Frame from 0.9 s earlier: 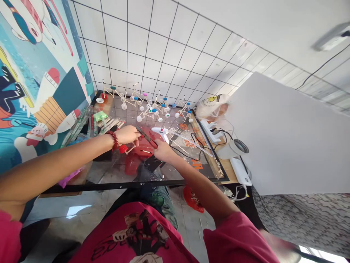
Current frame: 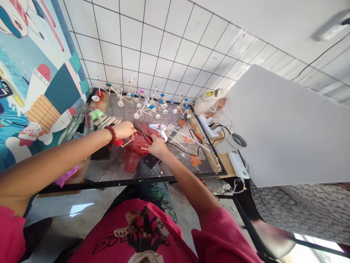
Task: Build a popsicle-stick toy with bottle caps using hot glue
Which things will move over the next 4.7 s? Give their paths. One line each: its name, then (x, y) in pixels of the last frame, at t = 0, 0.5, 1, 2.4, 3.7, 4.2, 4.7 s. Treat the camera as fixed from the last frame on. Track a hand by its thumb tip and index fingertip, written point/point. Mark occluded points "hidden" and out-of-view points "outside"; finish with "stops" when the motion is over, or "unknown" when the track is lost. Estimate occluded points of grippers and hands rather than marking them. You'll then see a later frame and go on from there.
wooden stick frame with red bottle cap: (124, 142) (123, 143) (121, 138) (126, 134) (136, 140) (134, 146) (137, 142)
red-handled pliers: (144, 135) (143, 134) (141, 133) (144, 128) (191, 146) (185, 138) (182, 138)
left hand: (136, 133)/(135, 138) (138, 132)/(136, 139) (133, 128)/(131, 134) (138, 125)/(136, 132) (137, 129)/(140, 129) (138, 133)/(139, 133) (139, 135)/(139, 136)

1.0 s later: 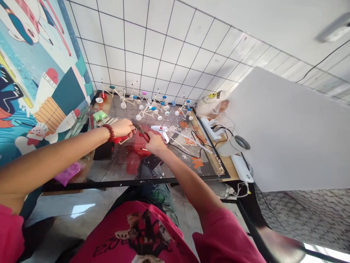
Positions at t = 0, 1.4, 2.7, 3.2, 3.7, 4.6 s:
wooden stick frame with red bottle cap: (122, 139) (128, 134) (138, 141) (136, 146) stops
red-handled pliers: (143, 134) (146, 129) (193, 147) (187, 140) (183, 139) (183, 139)
left hand: (134, 129)/(133, 135) (140, 126)/(137, 132) (139, 130)/(142, 130) (140, 134)/(141, 134) (140, 135)/(140, 137) (142, 137)/(142, 138)
right hand: (146, 144)/(145, 138) (147, 142)/(145, 139) (189, 152)/(195, 151) (182, 142)/(187, 139) (164, 151)/(163, 151) (145, 132)/(142, 132)

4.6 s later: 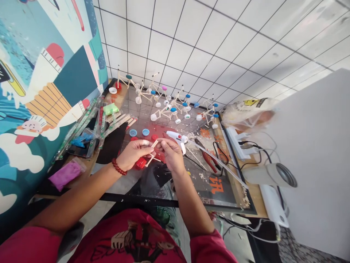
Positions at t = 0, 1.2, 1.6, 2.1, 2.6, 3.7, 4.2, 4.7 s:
wooden stick frame with red bottle cap: (148, 156) (146, 150) (149, 153) (148, 156) (151, 155) (150, 149) (146, 141) (137, 136)
left hand: (156, 149)/(155, 148) (153, 149)/(156, 148) (156, 150)/(157, 150) (156, 150)/(157, 148) (156, 155)/(157, 147) (153, 147)/(150, 136) (153, 148)/(148, 133) (144, 136)/(142, 131)
right hand: (161, 142)/(157, 141) (159, 147)/(157, 147) (155, 153)/(151, 156) (157, 145)/(156, 146) (159, 149)/(161, 154) (163, 141)/(161, 143) (168, 141)/(165, 140) (174, 162)/(175, 164)

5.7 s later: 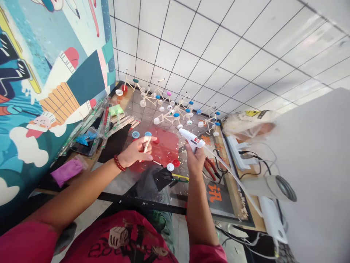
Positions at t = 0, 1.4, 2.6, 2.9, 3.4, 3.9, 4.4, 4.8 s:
white hot glue gun: (191, 140) (178, 149) (179, 148) (182, 141) (175, 134) stops
short stick with dark tip: (157, 163) (157, 163) (157, 163) (157, 163) (157, 163) (157, 163) (173, 136) (165, 138)
left hand: (152, 156)/(157, 141) (149, 150)/(150, 135) (151, 151)/(150, 134) (150, 149)/(148, 135) (151, 148)/(147, 138) (153, 150)/(148, 137) (156, 153)/(154, 145) (157, 153)/(154, 144)
right hand: (187, 144)/(188, 141) (178, 156)/(178, 154) (178, 155)/(177, 155) (179, 145)/(178, 142) (173, 140)/(175, 134) (166, 162)/(164, 161) (176, 141)/(173, 141) (171, 143)/(168, 140)

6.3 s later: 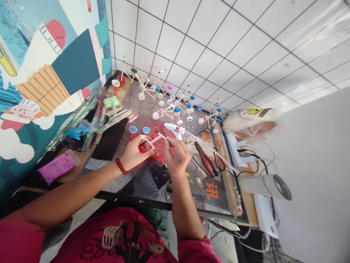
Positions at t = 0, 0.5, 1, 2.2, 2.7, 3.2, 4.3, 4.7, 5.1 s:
wooden stick frame with red bottle cap: (148, 144) (148, 144) (148, 144) (149, 145) (145, 139) (151, 142) (147, 152) stops
short stick with dark tip: (162, 135) (162, 135) (162, 135) (162, 136) (158, 129) (163, 133) (154, 139) stops
right hand: (168, 142)/(164, 138) (167, 141)/(164, 139) (166, 142)/(163, 138) (166, 143)/(162, 140) (158, 142)/(162, 133) (154, 141)/(151, 141) (157, 142)/(157, 139) (159, 143)/(157, 141) (158, 143)/(162, 134)

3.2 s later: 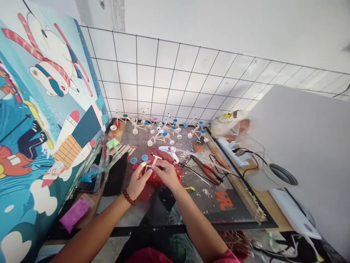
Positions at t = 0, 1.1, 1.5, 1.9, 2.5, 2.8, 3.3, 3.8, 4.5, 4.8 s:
wooden stick frame with red bottle cap: (150, 167) (149, 177) stops
short stick with dark tip: (157, 157) (152, 163) (152, 164) (151, 163) (152, 164) (152, 164) (149, 162) (152, 164) stops
right hand: (152, 166)/(150, 166) (155, 166)/(155, 164) (157, 166)/(155, 165) (156, 167)/(157, 158) (155, 167)/(154, 164) (156, 167)/(153, 166) (154, 168)/(155, 157) (156, 166)/(153, 165) stops

